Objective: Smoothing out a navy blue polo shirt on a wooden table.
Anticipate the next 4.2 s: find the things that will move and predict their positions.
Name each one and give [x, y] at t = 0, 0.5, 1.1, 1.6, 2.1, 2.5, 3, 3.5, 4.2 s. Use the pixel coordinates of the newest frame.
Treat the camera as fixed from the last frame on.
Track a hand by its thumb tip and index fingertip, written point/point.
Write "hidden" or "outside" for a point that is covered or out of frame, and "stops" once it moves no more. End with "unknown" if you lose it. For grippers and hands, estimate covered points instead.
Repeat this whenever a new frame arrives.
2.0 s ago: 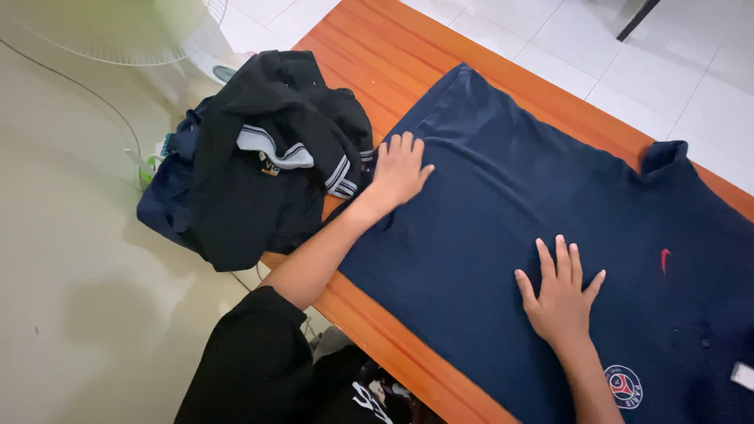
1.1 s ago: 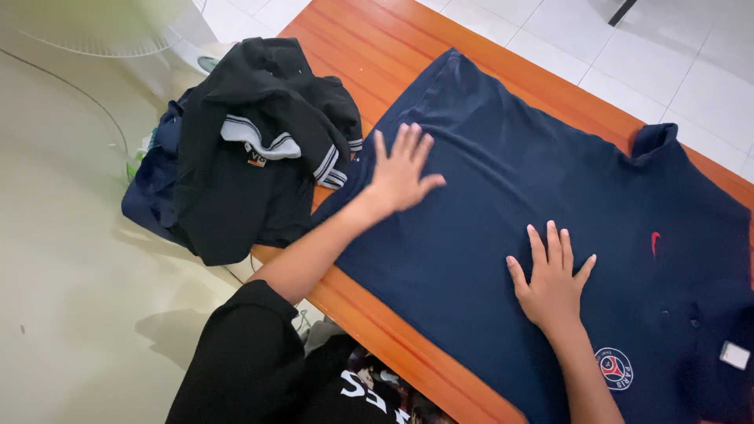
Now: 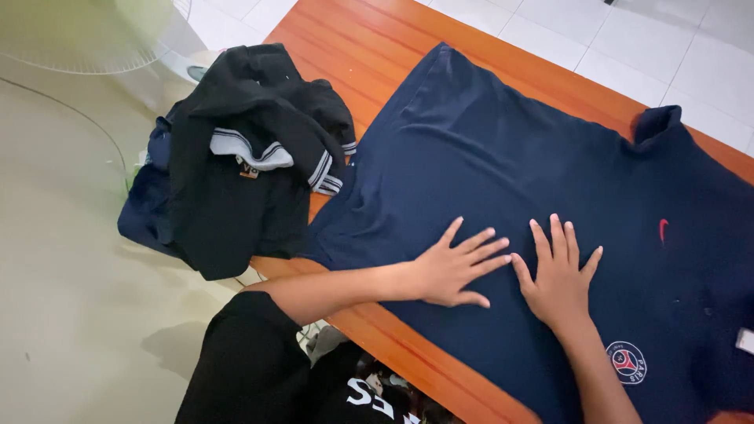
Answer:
left hand: [485, 292]/[501, 242] [440, 176]/[436, 137] [468, 237]/[477, 192] [480, 292]/[492, 238] [436, 171]/[418, 127] [477, 267]/[482, 215] [425, 171]/[373, 170] [463, 197]/[453, 161] [471, 239]/[480, 195]

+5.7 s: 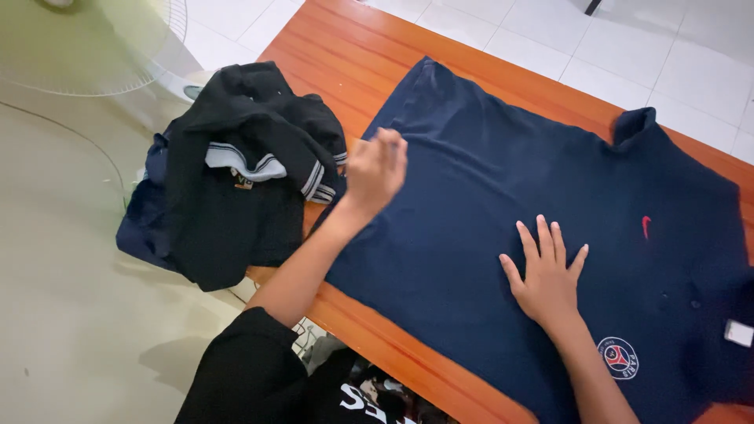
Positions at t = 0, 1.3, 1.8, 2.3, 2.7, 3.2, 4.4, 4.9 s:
left hand: [403, 145]/[385, 131] [473, 277]/[486, 232] [456, 237]/[448, 185] [439, 202]/[426, 157] [475, 278]/[476, 223] [432, 192]/[418, 148] [475, 295]/[489, 245] [468, 274]/[467, 222]

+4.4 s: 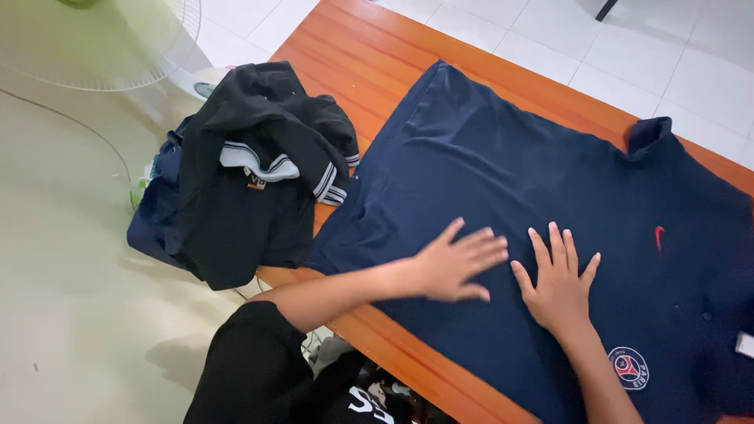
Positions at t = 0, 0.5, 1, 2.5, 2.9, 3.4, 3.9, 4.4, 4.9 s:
navy blue polo shirt: [553, 238] [551, 237] [539, 255] [526, 256] [528, 248] [526, 249] [531, 248] stops
left hand: [482, 294]/[497, 244] [476, 272]/[476, 220] [470, 234]/[481, 198] [491, 238]/[512, 196] [568, 299]/[601, 270] stops
right hand: [516, 266]/[535, 231] [514, 268]/[534, 232] [472, 307]/[484, 264] [548, 308]/[592, 276] [612, 306]/[673, 290] [591, 307]/[640, 282] [550, 310]/[602, 279] [591, 301]/[667, 286] [582, 300]/[659, 284]

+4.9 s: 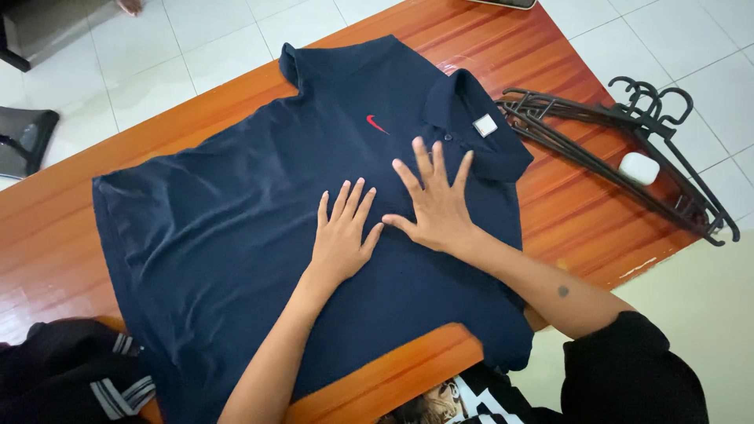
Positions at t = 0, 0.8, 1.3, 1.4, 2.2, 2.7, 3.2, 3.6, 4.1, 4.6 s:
right hand: [385, 218]/[399, 160] [387, 225]/[395, 170] [388, 223]/[393, 174] [388, 221]/[394, 170] [389, 222]/[393, 176] [389, 223]/[393, 176] [388, 216]/[402, 160] [390, 225]/[397, 169] [390, 224]/[396, 175] [403, 198]/[408, 153]

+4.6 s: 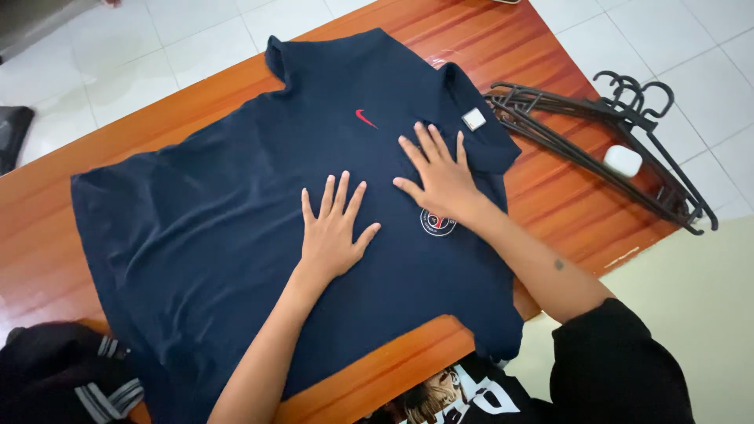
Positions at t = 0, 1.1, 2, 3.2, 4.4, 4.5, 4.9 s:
right hand: [394, 191]/[398, 145] [375, 236]/[374, 184] [384, 205]/[396, 154] [392, 197]/[408, 145] [395, 192]/[413, 141] [384, 212]/[399, 157] [390, 200]/[403, 149]

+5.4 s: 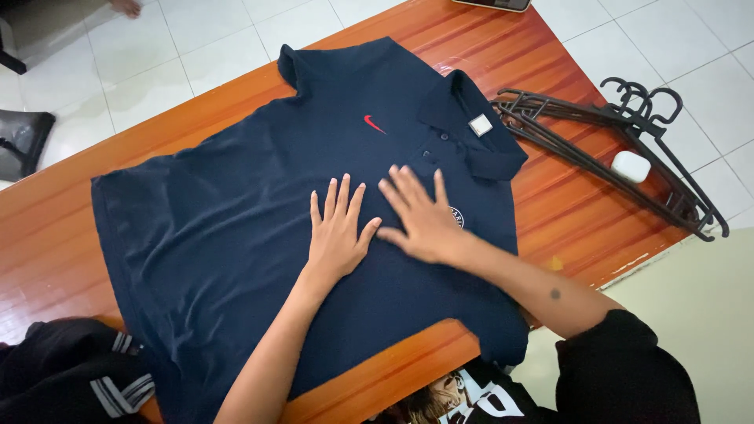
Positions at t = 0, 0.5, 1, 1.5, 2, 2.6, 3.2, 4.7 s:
right hand: [381, 233]/[386, 180] [376, 247]/[379, 194] [386, 221]/[399, 168] [400, 197]/[417, 147] [401, 198]/[417, 147] [387, 220]/[395, 168] [385, 225]/[392, 173] [400, 197]/[417, 147]

